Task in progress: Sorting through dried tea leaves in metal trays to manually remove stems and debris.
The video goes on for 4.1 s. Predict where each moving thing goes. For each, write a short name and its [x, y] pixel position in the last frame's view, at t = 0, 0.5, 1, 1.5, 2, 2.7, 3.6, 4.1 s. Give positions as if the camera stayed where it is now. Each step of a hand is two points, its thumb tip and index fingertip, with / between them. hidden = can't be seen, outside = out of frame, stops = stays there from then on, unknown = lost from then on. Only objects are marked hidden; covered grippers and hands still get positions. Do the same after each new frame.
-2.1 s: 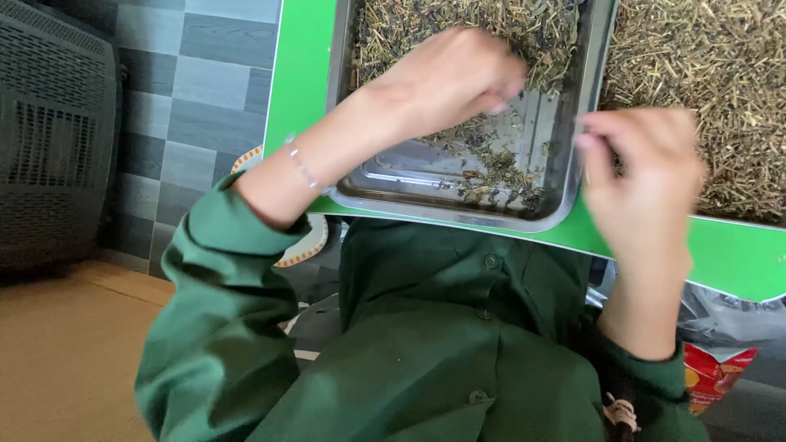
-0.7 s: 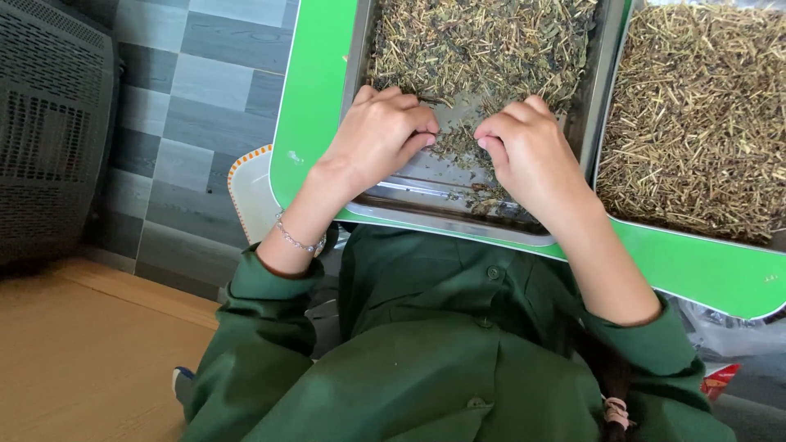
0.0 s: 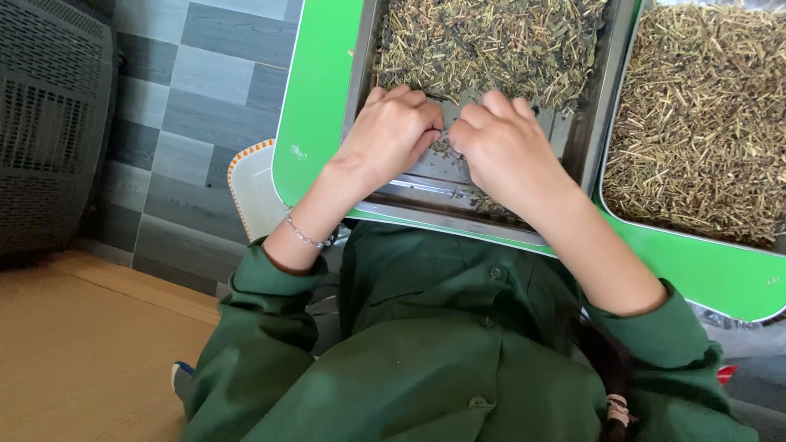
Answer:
small dried tea stem: hidden hidden hidden hidden [480, 153] [505, 172] [665, 170] hidden
left hand: [433, 135]/[429, 133] [437, 123]/[430, 124] [439, 142]/[438, 140] [405, 130]/[430, 126] [473, 148]/[463, 159] [499, 181]/[508, 175] [456, 137]/[461, 131] [421, 132]/[447, 135]
right hand: [465, 139]/[461, 144] [462, 142]/[467, 142] [489, 118]/[483, 120] [668, 139]/[666, 132] [527, 167]/[534, 162] [512, 170]/[508, 169] [684, 159]/[666, 149] [520, 172]/[522, 156]

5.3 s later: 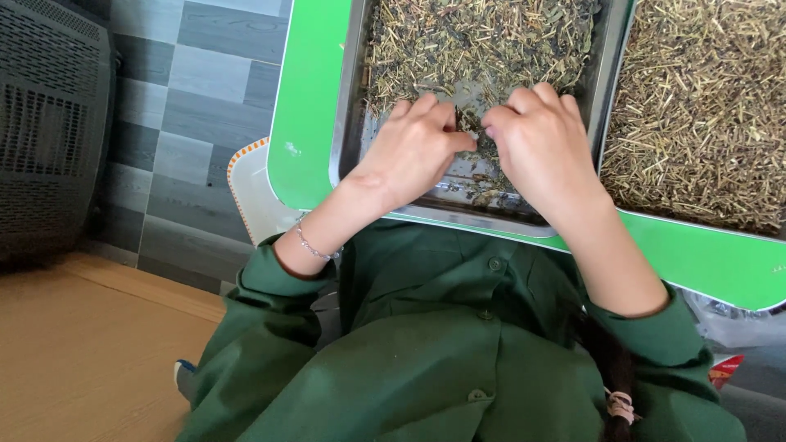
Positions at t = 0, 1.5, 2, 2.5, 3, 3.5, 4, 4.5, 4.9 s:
left hand: [447, 138]/[468, 148] [437, 125]/[445, 127] [431, 122]/[445, 119] [455, 116]/[446, 116] [465, 106]/[458, 110] [449, 107]/[447, 111] [444, 105]/[456, 107] [441, 91]/[455, 93] [461, 87]/[456, 101]
right hand: [492, 128]/[492, 132] [503, 127]/[502, 120] [488, 123]/[487, 123] [489, 120]/[488, 124] [485, 127]/[479, 126] [493, 129]/[484, 132] [491, 116]/[487, 117] [507, 126]/[499, 119] [508, 118]/[513, 114]

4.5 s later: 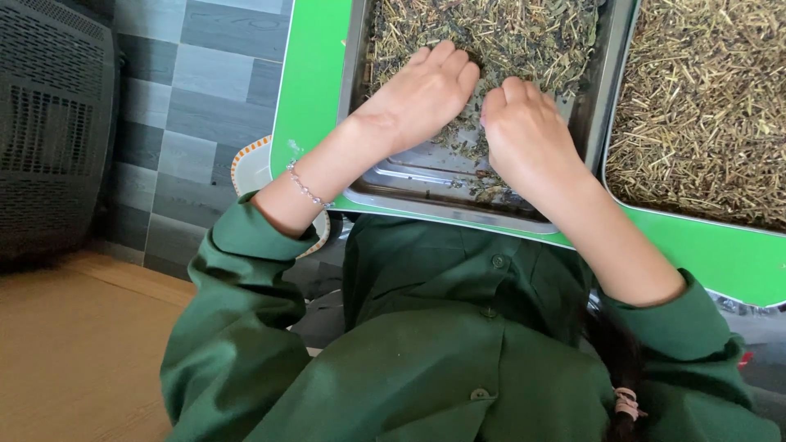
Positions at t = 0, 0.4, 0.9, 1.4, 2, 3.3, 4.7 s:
left hand: [441, 88]/[455, 90] [462, 83]/[457, 98] [449, 108]/[454, 110] [440, 86]/[454, 88] [502, 103]/[501, 114] [445, 92]/[447, 95] [465, 123]/[465, 124]
right hand: [509, 122]/[501, 116] [509, 115]/[514, 110] [515, 103]/[506, 95] [635, 119]/[634, 114] [510, 122]/[528, 99] [498, 116]/[491, 109] [535, 121]/[531, 127]

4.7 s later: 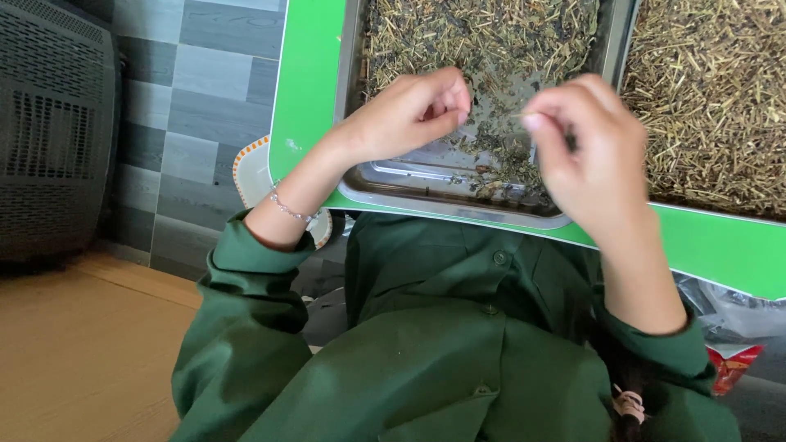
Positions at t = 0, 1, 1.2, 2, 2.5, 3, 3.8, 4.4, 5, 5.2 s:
left hand: [463, 117]/[463, 118] [420, 113]/[433, 113] [410, 128]/[438, 130] [423, 137]/[440, 119] [414, 136]/[438, 115] [406, 133]/[429, 110] [409, 132]/[430, 116] [421, 128]/[418, 124] [402, 121]/[414, 114] [412, 124]/[416, 118]
right hand: [534, 112]/[530, 120] [486, 147]/[464, 115] [483, 145]/[474, 113] [493, 135]/[482, 124] [502, 127]/[480, 116] [501, 128]/[472, 115] [498, 131]/[475, 125] [495, 112]/[498, 115] [482, 145]/[442, 128] [478, 134]/[460, 117]

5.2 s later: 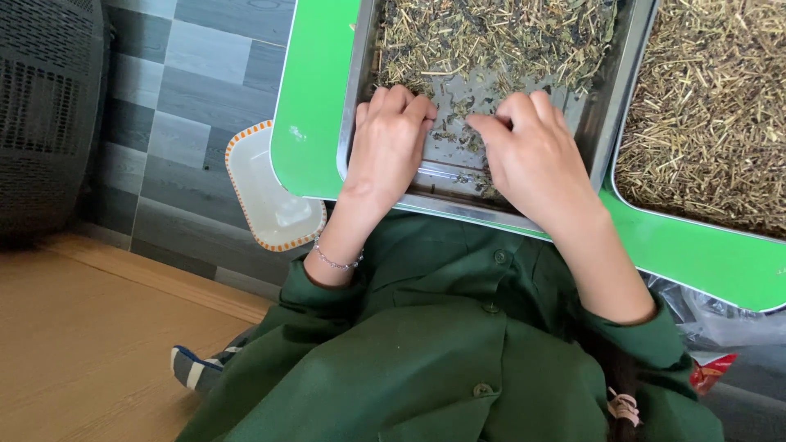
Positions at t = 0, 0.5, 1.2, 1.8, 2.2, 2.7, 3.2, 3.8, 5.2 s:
left hand: [424, 121]/[428, 114] [436, 128]/[435, 130] [439, 117]/[441, 119] [437, 129]/[439, 128] [433, 121]/[435, 121] [425, 116]/[442, 106] [415, 109]/[431, 108] [429, 97]/[429, 99] [425, 85]/[429, 98]
right hand: [492, 135]/[475, 117] [495, 137]/[477, 129] [492, 124]/[485, 125] [507, 126]/[504, 133] [512, 102]/[509, 107] [486, 124]/[465, 111] [486, 121]/[470, 112] [489, 123]/[493, 127] [519, 101]/[519, 92]

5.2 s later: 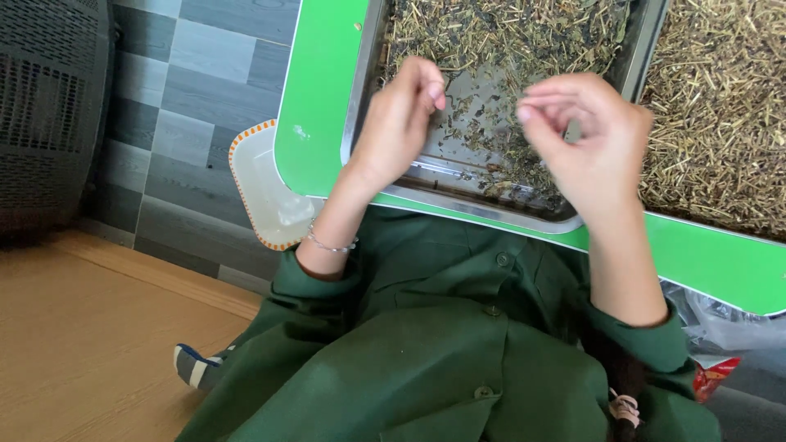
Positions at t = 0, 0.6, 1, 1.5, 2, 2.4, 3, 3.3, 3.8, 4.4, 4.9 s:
small dried tea stem: hidden [475, 136] [484, 174] [580, 171] hidden hidden hidden hidden hidden hidden hidden
small dried tea stem: hidden hidden hidden hidden hidden hidden [523, 150] [542, 153] hidden hidden hidden
left hand: [432, 84]/[436, 98] [474, 135]/[458, 110] [486, 180]/[479, 161] [467, 168]/[468, 151] [452, 202]/[458, 196] stops
right hand: [527, 102]/[527, 93] [550, 141]/[563, 125] [484, 179]/[489, 170] [603, 157]/[587, 175] [543, 138]/[548, 134] [515, 136]/[519, 136] [527, 142]/[534, 149] [552, 142]/[548, 156] [654, 132]/[667, 124] [534, 137]/[533, 133] [549, 140]/[546, 134]

